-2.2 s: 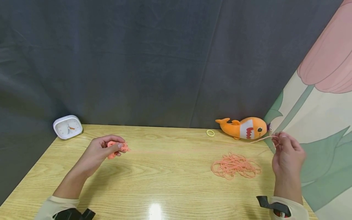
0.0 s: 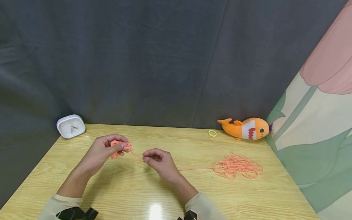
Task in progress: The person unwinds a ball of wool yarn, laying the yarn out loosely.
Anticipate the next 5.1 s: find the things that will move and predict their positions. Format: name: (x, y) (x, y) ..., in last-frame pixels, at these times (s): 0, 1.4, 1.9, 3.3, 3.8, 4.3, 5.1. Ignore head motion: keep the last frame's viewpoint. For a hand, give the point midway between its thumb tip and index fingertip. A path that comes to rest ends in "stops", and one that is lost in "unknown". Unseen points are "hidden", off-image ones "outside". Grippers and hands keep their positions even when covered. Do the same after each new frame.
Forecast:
right hand: (148, 157) (189, 145) (205, 144) (247, 132) (262, 130) (275, 131) (292, 134)

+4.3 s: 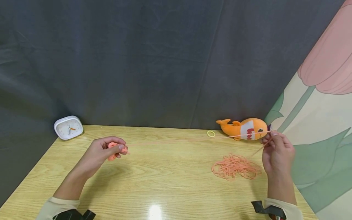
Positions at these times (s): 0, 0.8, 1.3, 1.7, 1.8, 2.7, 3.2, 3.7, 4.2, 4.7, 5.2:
coral-orange ball of wool yarn: (117, 150) (111, 148) (113, 148) (113, 149) (114, 148) (115, 150) (117, 150) (117, 150) (118, 151) (122, 154) (129, 154)
left hand: (129, 146) (124, 143) (125, 143) (126, 144) (126, 144) (127, 145) (129, 146) (129, 146) (131, 147) (132, 146) (135, 150)
right hand: (274, 131) (290, 134) (284, 133) (279, 134) (279, 134) (229, 130) (193, 135) (163, 144) (143, 156) (151, 153) (163, 149)

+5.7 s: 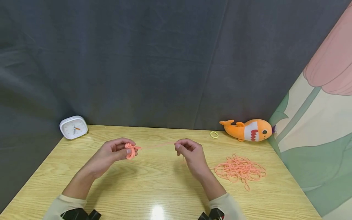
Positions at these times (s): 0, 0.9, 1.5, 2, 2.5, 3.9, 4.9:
coral-orange ball of wool yarn: (131, 150) (129, 148) (128, 145) (125, 140) (125, 148) (131, 153) (130, 148)
left hand: (138, 148) (135, 146) (133, 144) (131, 138) (132, 142) (138, 147) (135, 144)
right hand: (179, 146) (213, 138) (225, 135) (228, 134) (239, 132) (244, 131) (275, 132)

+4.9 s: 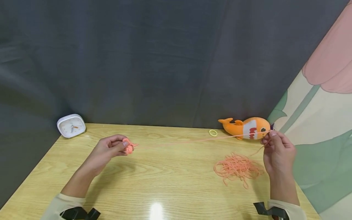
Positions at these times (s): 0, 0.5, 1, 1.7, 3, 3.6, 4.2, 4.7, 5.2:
coral-orange ball of wool yarn: (128, 147) (125, 144) (122, 142) (119, 144) (127, 146) stops
left hand: (134, 142) (129, 140) (126, 139) (125, 139) (132, 143) stops
right hand: (274, 130) (291, 133) (299, 136) (303, 138) (205, 133) (162, 146) (149, 155) (168, 145) (188, 141)

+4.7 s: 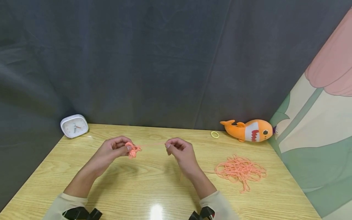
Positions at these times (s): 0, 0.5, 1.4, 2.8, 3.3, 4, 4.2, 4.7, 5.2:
coral-orange ball of wool yarn: (132, 150) (130, 148) (128, 147) (126, 142) (122, 144) (122, 141) (121, 141) (117, 135) (113, 130)
left hand: (137, 146) (135, 145) (133, 144) (128, 139) (127, 140) (129, 140) (129, 140) (123, 133) (118, 130)
right hand: (170, 145) (190, 142) (224, 134) (268, 131) (276, 131) (290, 134) (294, 135) (298, 136) (297, 136)

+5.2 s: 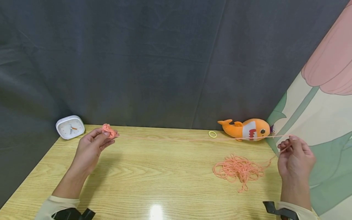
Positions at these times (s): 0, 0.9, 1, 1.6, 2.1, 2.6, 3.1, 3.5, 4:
coral-orange ball of wool yarn: (109, 131) (119, 137) (118, 137) (120, 137) (121, 137) (122, 138) (122, 138) (121, 139) (119, 136)
left hand: (115, 131) (125, 138) (124, 138) (126, 138) (127, 139) (128, 139) (129, 135) (128, 139) (124, 136)
right hand: (294, 135) (267, 132) (256, 131) (195, 136) (166, 144) (147, 151) (146, 156) (155, 157) (169, 154)

